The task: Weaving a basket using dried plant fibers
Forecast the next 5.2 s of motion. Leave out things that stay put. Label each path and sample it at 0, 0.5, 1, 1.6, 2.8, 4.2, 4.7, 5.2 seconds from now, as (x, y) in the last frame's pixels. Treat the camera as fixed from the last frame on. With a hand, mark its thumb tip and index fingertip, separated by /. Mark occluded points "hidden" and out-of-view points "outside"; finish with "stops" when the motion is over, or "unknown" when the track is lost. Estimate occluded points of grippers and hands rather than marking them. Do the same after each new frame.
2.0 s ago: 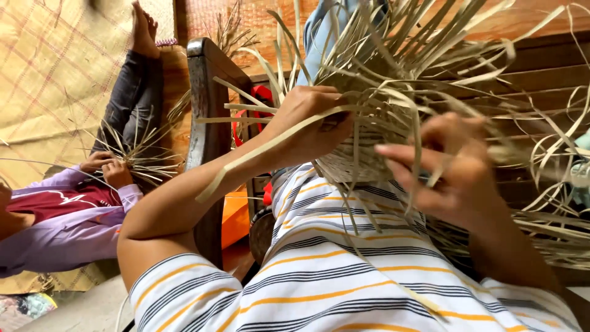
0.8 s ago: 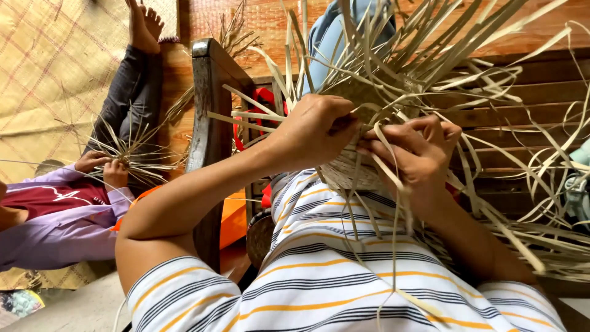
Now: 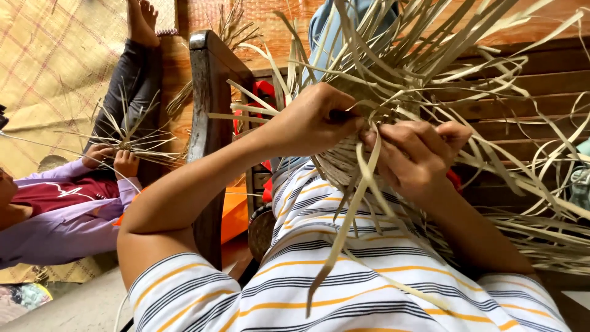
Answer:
partly woven dried-fiber basket: (367, 124) (380, 130) (388, 133) (389, 129) (395, 129) (386, 131) (390, 132) (394, 132)
left hand: (360, 127)/(347, 134) (376, 135)/(362, 132) (375, 125)/(377, 119) (375, 122)/(371, 123) (376, 120)/(383, 117) (375, 122)/(385, 100) (376, 120)/(383, 121) (380, 130)/(390, 127)
right hand: (370, 140)/(368, 136) (379, 115)/(383, 109) (389, 123)/(391, 117) (390, 121)/(396, 117) (388, 115)/(392, 109) (387, 139)/(395, 123) (380, 173)/(392, 170) (424, 150)/(414, 140)

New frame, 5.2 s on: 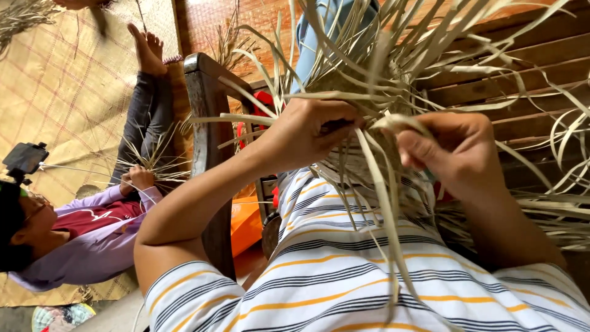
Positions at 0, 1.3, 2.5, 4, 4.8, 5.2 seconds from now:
partly woven dried-fiber basket: (369, 127) (365, 120) (374, 126) (360, 128) (337, 133) (345, 131)
left hand: (356, 128)/(364, 123) (352, 131)/(348, 130) (361, 123)/(350, 129) (351, 119)/(349, 123) (347, 131)/(344, 130) (352, 120)/(356, 115)
right hand: (399, 142)/(391, 132) (368, 135)/(365, 129) (375, 126)/(371, 138) (383, 128)/(393, 133) (332, 134)/(335, 136) (348, 169)/(342, 151)

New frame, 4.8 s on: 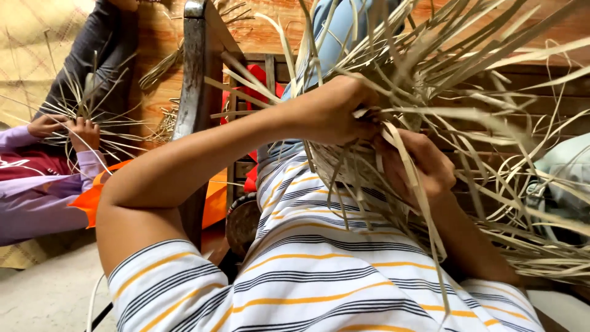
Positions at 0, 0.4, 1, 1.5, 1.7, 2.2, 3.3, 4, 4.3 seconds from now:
partly woven dried-fiber basket: (371, 127) (375, 126) (368, 119) (367, 113) (366, 111) (365, 113) (366, 118) (381, 118) (386, 122)
left hand: (379, 127)/(374, 125) (384, 117)/(386, 114) (373, 115)/(367, 100) (375, 116)/(355, 107) (366, 101)/(353, 101) (357, 99)/(354, 106) (366, 112)/(344, 116) (361, 133)/(358, 136) (375, 138)/(358, 146)
right hand: (370, 127)/(373, 130) (371, 167)/(371, 147) (393, 110)/(399, 103) (380, 110)/(385, 97) (380, 97)/(386, 96) (375, 88)/(388, 84) (372, 127)/(380, 126) (378, 135)/(381, 128) (383, 140)/(387, 137)

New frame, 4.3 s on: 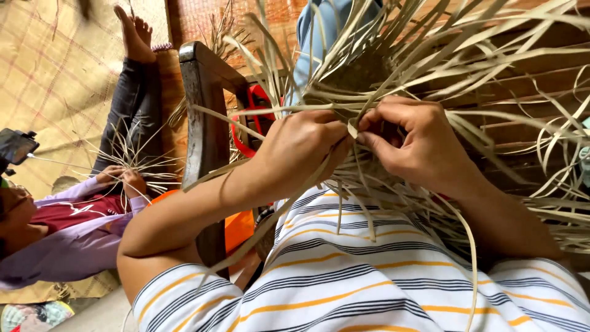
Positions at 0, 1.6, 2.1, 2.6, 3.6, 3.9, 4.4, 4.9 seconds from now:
partly woven dried-fiber basket: (358, 122) (361, 118) (380, 118) (379, 125) (377, 119) (372, 118) (380, 114) (395, 94)
left hand: (348, 139)/(334, 150) (169, 223)/(144, 230) (368, 144)/(367, 135) (364, 142)/(359, 147) (355, 131)/(342, 140) (359, 132)/(344, 139) (363, 123)/(361, 125) (370, 106)/(372, 103)
right hand: (360, 139)/(362, 136) (368, 131)/(368, 121) (383, 152)/(381, 140) (375, 146)/(378, 138) (375, 152)/(367, 148) (372, 154)/(367, 150) (388, 140)/(377, 127) (387, 116)/(393, 113)

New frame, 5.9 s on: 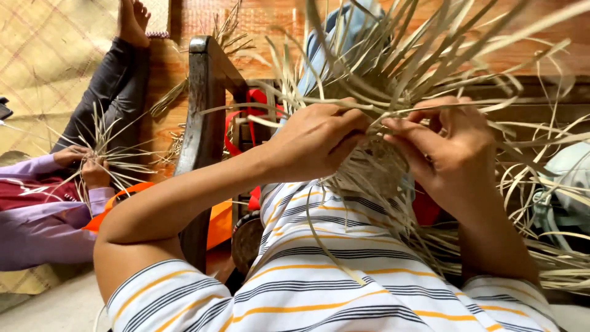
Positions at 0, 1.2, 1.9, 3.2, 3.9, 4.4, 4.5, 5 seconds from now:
partly woven dried-fiber basket: (371, 127) (372, 132) (371, 134) (380, 136) (380, 138) (381, 138) (381, 139) (385, 134)
left hand: (365, 137)/(362, 135) (370, 134)/(360, 131) (368, 138)/(365, 139) (375, 134)/(384, 130) (383, 140)/(394, 127) (378, 131)/(377, 130) (379, 131)/(378, 130) (380, 133)/(371, 129)
right hand: (387, 138)/(391, 118) (362, 176)/(369, 164) (384, 145)/(379, 143) (393, 157)/(396, 144) (398, 137)/(403, 121) (396, 138)/(405, 129) (397, 131)/(408, 132) (366, 164)/(382, 167)

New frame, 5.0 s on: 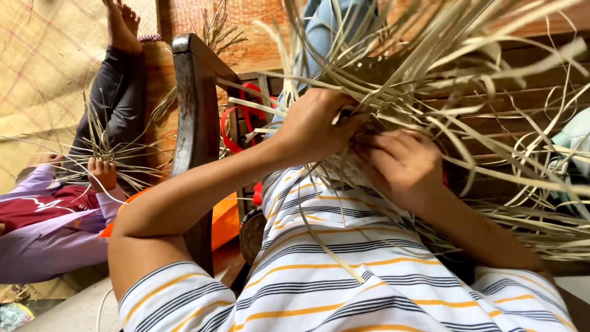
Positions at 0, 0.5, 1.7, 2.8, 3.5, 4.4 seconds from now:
partly woven dried-fiber basket: (371, 118) (369, 122) (357, 124) (344, 119) (358, 120) (370, 120)
left hand: (365, 118)/(357, 114) (365, 124)/(363, 120) (338, 119)/(337, 119) (332, 117)/(331, 122) (346, 131)/(325, 140) (352, 139)/(336, 149)
right hand: (353, 152)/(370, 154) (375, 131)/(376, 115) (351, 120)/(354, 118) (346, 133)/(350, 130) (356, 130)/(357, 126) (371, 139)/(369, 123)

